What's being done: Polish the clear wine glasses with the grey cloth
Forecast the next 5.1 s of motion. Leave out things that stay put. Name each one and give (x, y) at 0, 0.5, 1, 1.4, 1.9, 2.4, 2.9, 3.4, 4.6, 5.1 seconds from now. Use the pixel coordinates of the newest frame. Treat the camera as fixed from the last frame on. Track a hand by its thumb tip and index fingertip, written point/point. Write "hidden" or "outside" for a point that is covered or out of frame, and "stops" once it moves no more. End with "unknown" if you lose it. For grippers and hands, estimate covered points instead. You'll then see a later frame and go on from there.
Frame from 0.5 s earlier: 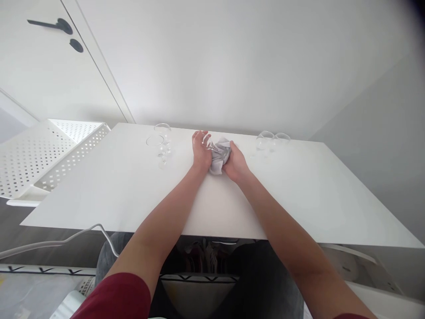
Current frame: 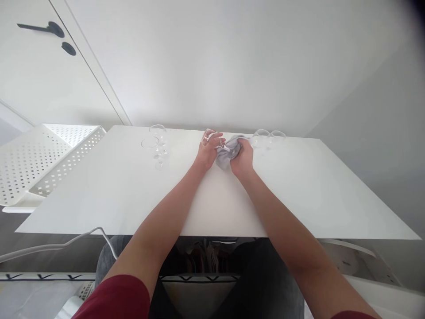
grey cloth: (228, 152) (223, 151) (225, 160) (230, 150) (223, 165) (226, 156) (224, 169) (220, 165) (240, 186) (256, 185)
clear wine glass: (214, 141) (205, 137) (215, 141) (215, 142) (216, 141) (214, 141) (212, 139) (208, 141) (260, 148) (274, 148)
left hand: (220, 137)/(214, 135) (205, 133)/(198, 130) (223, 139)/(216, 135) (215, 134)/(215, 137) (222, 137)/(217, 136) (212, 133)/(214, 135) (218, 138)/(214, 138) (219, 139)/(210, 133) (232, 143)/(233, 148) (231, 142)/(232, 152)
right hand: (239, 137)/(238, 140) (227, 145)/(225, 141) (233, 136)/(234, 145) (225, 141)/(230, 149) (232, 140)/(231, 149) (227, 143)/(232, 148) (224, 145)/(224, 153) (222, 162)/(218, 152) (237, 181)/(234, 181) (247, 174)/(247, 175)

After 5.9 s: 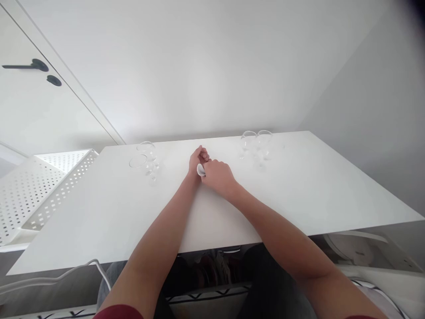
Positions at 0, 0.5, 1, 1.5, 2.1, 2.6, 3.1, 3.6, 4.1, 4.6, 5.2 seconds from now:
grey cloth: (201, 170) (157, 176) (201, 152) (208, 156) (217, 148) (210, 150) (207, 148) (205, 151) (206, 152) (204, 152) (205, 157)
clear wine glass: (141, 167) (141, 166) (194, 126) (195, 145) (197, 146) (197, 145) (197, 144) (198, 146) (197, 147) (198, 146) (195, 157)
left hand: (201, 142)/(204, 154) (192, 142)/(199, 152) (201, 143)/(199, 138) (191, 141)/(195, 142) (190, 140)/(198, 144) (195, 140)/(199, 142) (194, 140)/(201, 140) (192, 140)/(201, 141) (196, 141)/(199, 144) (192, 140)/(201, 142) (196, 145)/(197, 149)
right hand: (207, 175)/(206, 177) (167, 177)/(144, 159) (199, 130)/(204, 136) (214, 143)/(213, 140) (226, 133)/(225, 147) (210, 140)/(212, 148) (200, 153)/(202, 134) (202, 160)/(199, 141) (207, 147)/(205, 140) (200, 158)/(196, 143) (202, 149)/(201, 143)

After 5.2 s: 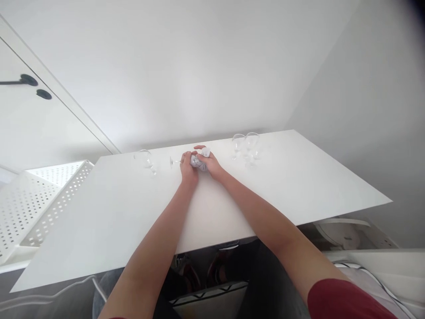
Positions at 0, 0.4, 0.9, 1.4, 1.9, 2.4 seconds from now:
clear wine glass: (190, 161) (190, 155) (188, 155) (185, 153) (185, 157) (187, 152)
left hand: (190, 151)/(191, 154) (191, 153)/(194, 153) (187, 152)/(186, 151) (185, 151)/(187, 151) (182, 150)/(186, 151) (189, 154)/(186, 146)
right hand: (196, 154)/(195, 148) (203, 150)/(200, 146) (197, 168)/(190, 149) (196, 160)/(193, 146) (190, 169)/(186, 151) (196, 161)/(193, 147)

